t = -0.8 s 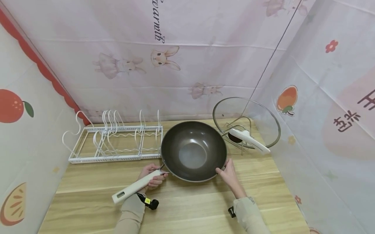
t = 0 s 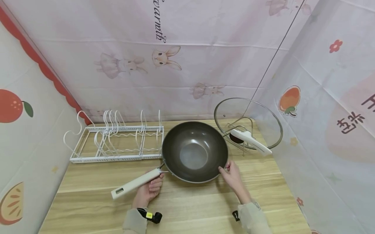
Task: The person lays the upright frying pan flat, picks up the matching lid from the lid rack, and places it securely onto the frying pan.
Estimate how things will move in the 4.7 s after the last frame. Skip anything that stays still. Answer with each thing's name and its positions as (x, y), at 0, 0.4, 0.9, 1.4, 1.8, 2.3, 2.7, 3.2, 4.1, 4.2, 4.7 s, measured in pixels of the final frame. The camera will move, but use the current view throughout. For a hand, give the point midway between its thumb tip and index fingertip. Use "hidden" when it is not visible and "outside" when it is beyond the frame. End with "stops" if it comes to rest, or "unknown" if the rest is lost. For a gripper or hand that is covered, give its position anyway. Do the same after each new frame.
left hand: (155, 173) (158, 179) (165, 178) (175, 168) (188, 165) (195, 155) (205, 152) (212, 142) (218, 132) (218, 130) (223, 131)
right hand: (220, 168) (223, 165) (220, 159) (217, 156) (219, 154) (230, 149) (243, 144) (250, 139) (251, 140) (251, 140) (248, 141)

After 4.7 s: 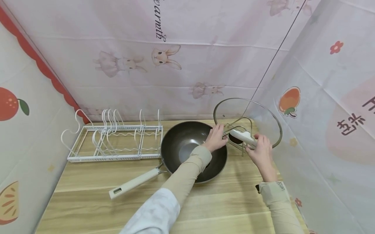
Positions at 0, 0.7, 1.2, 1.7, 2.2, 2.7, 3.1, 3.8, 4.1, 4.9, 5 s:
glass lid with white handle: (248, 125) (247, 125) (247, 125) (249, 124) (248, 124) (248, 123) (249, 120) (257, 111) (261, 108) (266, 107) (266, 106)
left hand: (223, 131) (228, 135) (228, 136) (230, 135) (229, 135) (228, 134) (228, 134) (230, 133) (231, 133) (226, 137) (226, 138)
right hand: (248, 142) (246, 141) (246, 144) (247, 143) (246, 142) (246, 143) (247, 141) (251, 135) (253, 135) (257, 136) (258, 137)

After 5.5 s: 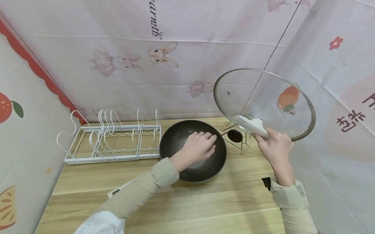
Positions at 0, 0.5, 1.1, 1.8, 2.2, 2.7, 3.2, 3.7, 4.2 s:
glass lid with white handle: (264, 106) (263, 109) (255, 115) (246, 119) (240, 122) (233, 124) (227, 125) (223, 126) (220, 126)
left hand: (211, 142) (189, 150) (171, 158) (148, 172) (141, 180) (138, 184) (136, 185) stops
right hand: (257, 138) (254, 143) (247, 145) (240, 150) (235, 151) (230, 157) (226, 158) (224, 160) (222, 160)

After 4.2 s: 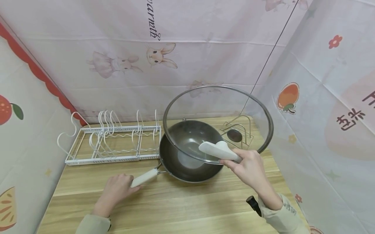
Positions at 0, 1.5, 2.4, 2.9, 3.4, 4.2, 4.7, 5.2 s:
glass lid with white handle: (218, 125) (206, 130) (201, 139) (199, 143) (197, 146) (195, 150) stops
right hand: (221, 160) (215, 158) (212, 154) (208, 153) (205, 153) (201, 155) (199, 155) (198, 155)

